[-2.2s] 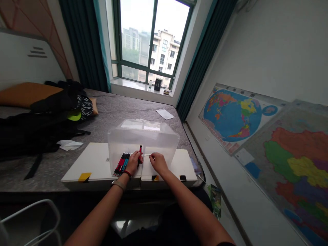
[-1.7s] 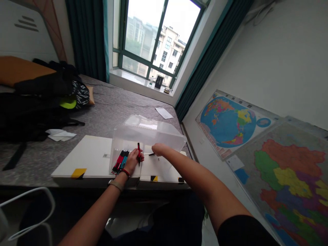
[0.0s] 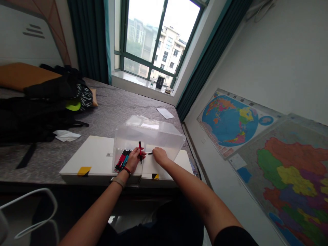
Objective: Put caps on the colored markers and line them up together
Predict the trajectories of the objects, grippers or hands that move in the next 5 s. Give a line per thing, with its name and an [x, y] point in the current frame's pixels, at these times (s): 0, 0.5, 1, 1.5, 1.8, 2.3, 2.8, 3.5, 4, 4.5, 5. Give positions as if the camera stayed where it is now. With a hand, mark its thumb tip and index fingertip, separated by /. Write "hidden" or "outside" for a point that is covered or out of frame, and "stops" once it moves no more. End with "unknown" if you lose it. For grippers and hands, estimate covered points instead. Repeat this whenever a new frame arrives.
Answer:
red marker: [140, 149] [143, 149] [146, 149] [146, 148] [147, 150] [146, 149] [150, 146] [153, 152] [154, 160] [150, 160] [133, 157]
left hand: [141, 149]/[143, 149] [144, 151]/[145, 148] [147, 154]/[147, 150] [147, 153]/[147, 150] [147, 154]/[147, 151] [148, 152]/[147, 149] [149, 150]/[152, 146] [152, 154]/[153, 153] [159, 162]/[153, 159] [150, 178]/[148, 174] [147, 180]/[147, 182]
right hand: [157, 152]/[155, 154] [153, 147]/[152, 147] [150, 143]/[148, 144] [150, 145]/[149, 145] [148, 144]/[152, 147] [148, 144]/[150, 144] [155, 142]/[155, 145] [157, 153]/[156, 152] [156, 161]/[153, 160] [152, 155]/[149, 157] [136, 148]/[137, 147]

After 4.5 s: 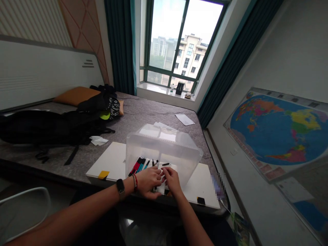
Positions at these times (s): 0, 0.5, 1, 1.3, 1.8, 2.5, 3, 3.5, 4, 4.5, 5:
red marker: [162, 173] [147, 167] stops
white marker: [155, 164] [155, 164] [155, 164] [155, 164] [155, 164] [162, 165] [162, 171] [153, 164] [151, 162] [153, 163] [159, 166]
left hand: [159, 196]/[158, 191] [154, 199]/[154, 202] [139, 199]/[140, 203] [155, 188]/[158, 185] [149, 174]/[152, 172] [162, 166]/[162, 165] [163, 171]/[164, 168] [151, 163]/[150, 160] [151, 162]/[150, 160] [152, 162]/[151, 160] [157, 165]/[155, 164]
right hand: [164, 168]/[161, 169] [148, 157]/[150, 157] [167, 160]/[167, 163] [165, 170]/[164, 172] [166, 174]/[165, 176] [167, 174]/[166, 176] [166, 172]/[165, 175] [156, 164]/[156, 163] [159, 164]/[157, 164] [165, 163]/[163, 163] [170, 166]/[170, 167]

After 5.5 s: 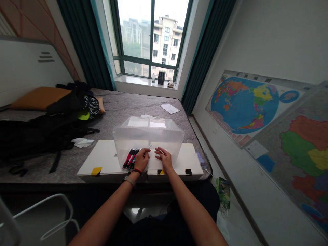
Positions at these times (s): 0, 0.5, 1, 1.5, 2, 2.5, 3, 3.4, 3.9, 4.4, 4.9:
black marker cap: [158, 150] [158, 150] [158, 150] [154, 151] [149, 151] [147, 154] hidden hidden hidden hidden hidden
thin ink refill: [159, 154] [162, 162] [162, 166] [163, 166] [165, 165] [156, 159] [144, 156] [144, 156] [148, 153] [153, 153] [153, 155]
left hand: [148, 153]/[151, 152] [152, 157]/[155, 154] [158, 154]/[160, 152] [159, 149]/[161, 150] [149, 153]/[151, 153] [155, 156]/[155, 157] [145, 156]/[146, 160] [145, 156]/[145, 161] [149, 155]/[148, 159] [154, 156]/[154, 159] [154, 156]/[154, 159]
right hand: [159, 153]/[158, 147] [161, 163]/[161, 156] [160, 169]/[161, 160] [161, 168]/[162, 160] [163, 164]/[162, 160] [156, 159]/[156, 158] [148, 149]/[146, 150] [145, 151]/[144, 151] [150, 146]/[149, 146] [156, 149]/[156, 148] [153, 155]/[154, 155]

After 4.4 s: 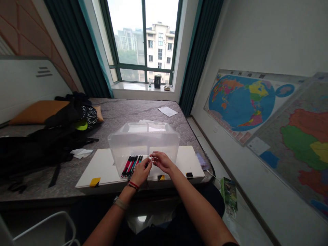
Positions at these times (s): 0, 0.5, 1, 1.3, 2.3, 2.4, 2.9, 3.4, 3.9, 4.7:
left hand: [152, 162]/[152, 166] [152, 162]/[153, 166] [153, 160]/[154, 164] [155, 158]/[155, 161] [150, 151]/[150, 149] [150, 150]/[149, 146] [149, 150]/[148, 149] [144, 154]/[145, 153] [146, 156]/[144, 156] [147, 157]/[144, 157]
right hand: [154, 155]/[153, 154] [151, 161]/[152, 161] [153, 154]/[151, 156] [154, 153]/[153, 154] [156, 155]/[156, 157] [156, 156]/[156, 157] [156, 156]/[155, 155] [154, 158]/[154, 156] [153, 160]/[154, 160] [152, 161]/[154, 162]

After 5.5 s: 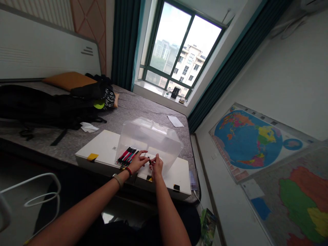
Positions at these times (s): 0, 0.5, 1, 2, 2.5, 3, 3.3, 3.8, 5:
black marker cap: [153, 159] [153, 159] [146, 150] [143, 151] [144, 150] [144, 151] [144, 151] [143, 150] [151, 155]
left hand: [150, 160]/[148, 152] [149, 159]/[149, 157] [144, 150]/[143, 150] [142, 150]/[140, 150] [142, 150]/[139, 150] [142, 151]/[140, 151] [142, 150]/[141, 151] [142, 150]/[141, 150] [152, 156]/[151, 155]
right hand: [159, 154]/[154, 161] [159, 154]/[154, 159] [165, 156]/[157, 156] [152, 153]/[154, 152] unknown

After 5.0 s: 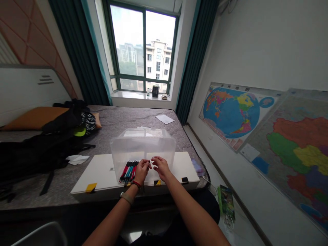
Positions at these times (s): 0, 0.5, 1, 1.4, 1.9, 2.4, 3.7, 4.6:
left hand: [150, 162]/[149, 162] [152, 164]/[150, 160] [148, 169]/[152, 163] [148, 167]/[151, 162] [149, 166]/[150, 164] [151, 167]/[152, 165] [153, 168]/[156, 161] [157, 164]/[158, 159]
right hand: [153, 159]/[153, 158] [153, 162]/[153, 163] [151, 166]/[152, 171] [151, 166]/[151, 168] [151, 165]/[152, 167] [152, 163]/[154, 169] [152, 170]/[152, 169] [153, 166]/[153, 163]

